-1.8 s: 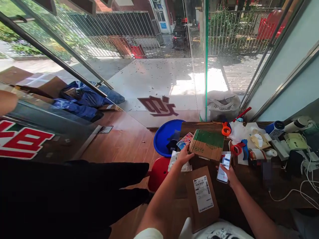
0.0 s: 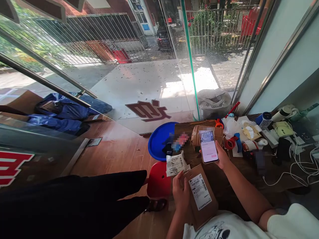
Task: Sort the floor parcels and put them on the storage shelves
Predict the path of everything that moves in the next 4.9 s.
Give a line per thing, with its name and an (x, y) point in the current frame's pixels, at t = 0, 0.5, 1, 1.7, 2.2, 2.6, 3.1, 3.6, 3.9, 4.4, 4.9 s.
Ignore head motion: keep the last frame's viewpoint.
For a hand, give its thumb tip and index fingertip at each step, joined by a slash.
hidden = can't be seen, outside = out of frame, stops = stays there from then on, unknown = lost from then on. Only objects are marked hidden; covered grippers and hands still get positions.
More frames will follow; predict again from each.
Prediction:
smartphone with lit screen: (208, 146) (208, 145) (212, 162) (251, 184) (247, 184) stops
left hand: (184, 178)/(183, 173) (187, 174)/(185, 170) (203, 147)/(204, 152) (192, 194)/(184, 188) unknown
right hand: (213, 141)/(205, 140) (214, 139)/(205, 141) (220, 156)/(210, 155) (256, 180)/(251, 181) (207, 208)/(212, 178) (206, 211)/(212, 179) (205, 201)/(213, 176) (212, 140)/(214, 134) (210, 143)/(212, 137) (209, 144)/(211, 138) (210, 151)/(209, 139)

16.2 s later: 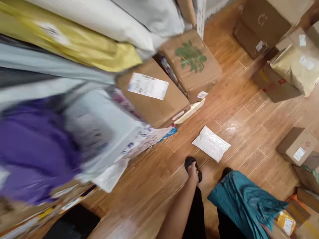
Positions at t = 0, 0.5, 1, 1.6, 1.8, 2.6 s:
white plastic mailer: (211, 143) (209, 152) (206, 165) hidden hidden hidden

